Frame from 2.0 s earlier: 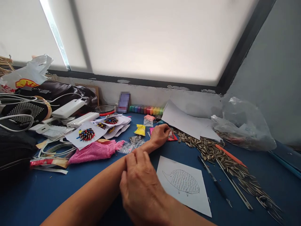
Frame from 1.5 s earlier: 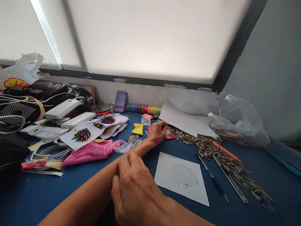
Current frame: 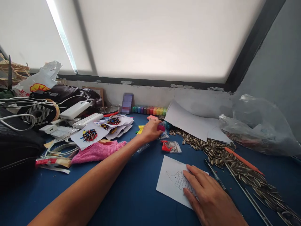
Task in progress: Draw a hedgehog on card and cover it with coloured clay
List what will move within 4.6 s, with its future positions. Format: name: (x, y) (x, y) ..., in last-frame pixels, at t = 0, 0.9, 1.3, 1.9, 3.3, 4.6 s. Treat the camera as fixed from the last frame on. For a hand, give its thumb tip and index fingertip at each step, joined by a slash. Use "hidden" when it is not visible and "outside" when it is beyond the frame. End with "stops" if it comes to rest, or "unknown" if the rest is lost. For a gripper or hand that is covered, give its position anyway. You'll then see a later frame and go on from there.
white card with hedgehog drawing: (182, 182) (180, 190) (182, 195) stops
small bag of red clay: (170, 147) (179, 147) (182, 153) (188, 151) (184, 140) (183, 142)
small bag of magenta clay: (161, 128) (161, 128) (161, 128) (161, 128) (164, 128) (166, 139)
left hand: (161, 132)/(162, 121) (177, 140)/(176, 138) (187, 145)/(192, 148) (195, 151)/(188, 152) (161, 131)/(163, 123) (153, 136)/(154, 134)
right hand: (185, 187)/(182, 172) (184, 195)/(176, 178) (200, 160)/(196, 152) (198, 151)/(196, 162) (189, 148)/(189, 140) (190, 160)/(187, 154)

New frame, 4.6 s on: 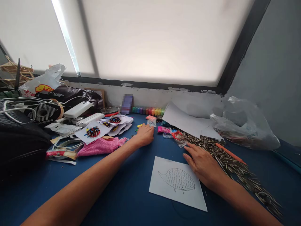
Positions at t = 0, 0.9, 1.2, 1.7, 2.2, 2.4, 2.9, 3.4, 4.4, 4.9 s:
small bag of yellow clay: (140, 127) (164, 127) (183, 141) (179, 139) (182, 141) (181, 141) (182, 144) (182, 147) (179, 144) (179, 145)
left hand: (152, 134)/(153, 132) (168, 126)/(165, 121) (189, 139)/(184, 138) (182, 139)/(173, 133) (187, 141)/(182, 140) (187, 141)/(182, 140) (191, 145)/(185, 144) (192, 145)/(183, 149) (187, 142)/(183, 145) (187, 144)/(184, 145)
right hand: (184, 154)/(182, 149) (182, 150)/(179, 145) (184, 143)/(181, 146) (188, 141)/(185, 148) (186, 143)/(187, 149) (187, 142)/(186, 149) (185, 144)/(187, 149) (185, 144)/(188, 154) (182, 147)/(185, 150) (184, 150)/(183, 147)

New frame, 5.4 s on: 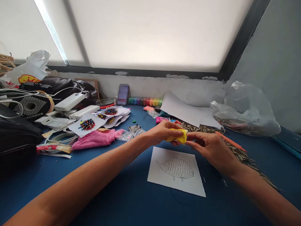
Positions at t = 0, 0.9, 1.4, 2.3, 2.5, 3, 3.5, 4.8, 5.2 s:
white card with hedgehog drawing: (176, 169) (176, 169) (176, 169) (176, 169) (176, 169) (176, 169) (176, 169) (178, 154) (182, 158)
small bag of yellow clay: (179, 136) (179, 138) (181, 136) (179, 135) (180, 140) (178, 138) (175, 134) (150, 130) (150, 130)
small piece of yellow clay: hidden hidden hidden (201, 132) hidden hidden hidden hidden (187, 155)
left hand: (188, 134)/(186, 136) (192, 138)/(186, 139) (193, 137)/(187, 137) (189, 131)/(185, 130) (192, 132)/(188, 134) (191, 130)/(186, 134) (187, 127)/(182, 131) (169, 145)/(167, 144) (172, 147)/(169, 144)
right hand: (185, 142)/(181, 139) (188, 140)/(184, 141) (189, 136)/(191, 140) (188, 130)/(190, 134) (187, 131)/(189, 138) (189, 130)/(191, 142) (194, 126)/(203, 141) (188, 146)/(186, 149) (188, 154)/(183, 154)

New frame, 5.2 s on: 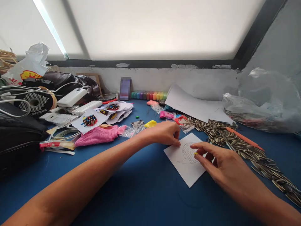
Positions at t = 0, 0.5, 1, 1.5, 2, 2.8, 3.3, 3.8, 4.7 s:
small piece of yellow clay: (196, 154) (190, 157) (185, 157) (185, 158) stops
left hand: (178, 144)/(175, 141) (182, 142)/(196, 146) (185, 144)/(195, 150) stops
right hand: (197, 153)/(190, 153) (194, 156)/(191, 161) (188, 156)/(186, 163) (189, 169)/(183, 162) (185, 171)/(178, 166) (188, 171)/(181, 166) (184, 174)/(177, 166) (191, 167)/(184, 163) (186, 174)/(177, 168)

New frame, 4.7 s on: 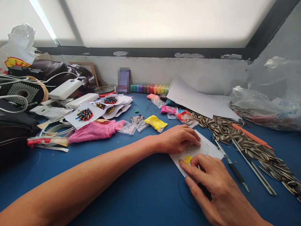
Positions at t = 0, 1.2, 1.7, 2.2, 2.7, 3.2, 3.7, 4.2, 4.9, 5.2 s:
right hand: (190, 176)/(180, 168) (189, 177)/(181, 167) (190, 178)/(187, 181) (194, 177)/(194, 186) (200, 164)/(194, 160) (195, 170)/(187, 162) (192, 174)/(182, 164) (193, 174)/(179, 161) (192, 172)/(182, 165) (192, 175)/(182, 163)

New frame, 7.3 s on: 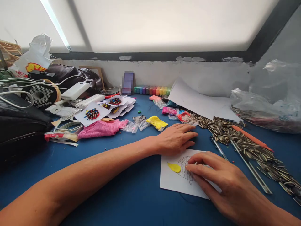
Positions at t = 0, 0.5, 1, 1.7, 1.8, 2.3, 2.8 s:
left hand: (193, 144)/(198, 136) (189, 143)/(193, 148) (187, 148)/(196, 152) (172, 181)/(202, 153) (171, 179)/(201, 152) (173, 183)/(200, 152) (173, 182)/(200, 153)
right hand: (198, 172)/(186, 172) (199, 179)/(187, 171) (192, 184)/(181, 174) (190, 179)/(177, 169) (190, 179)/(178, 169) (191, 175)/(179, 166) (191, 178)/(179, 169)

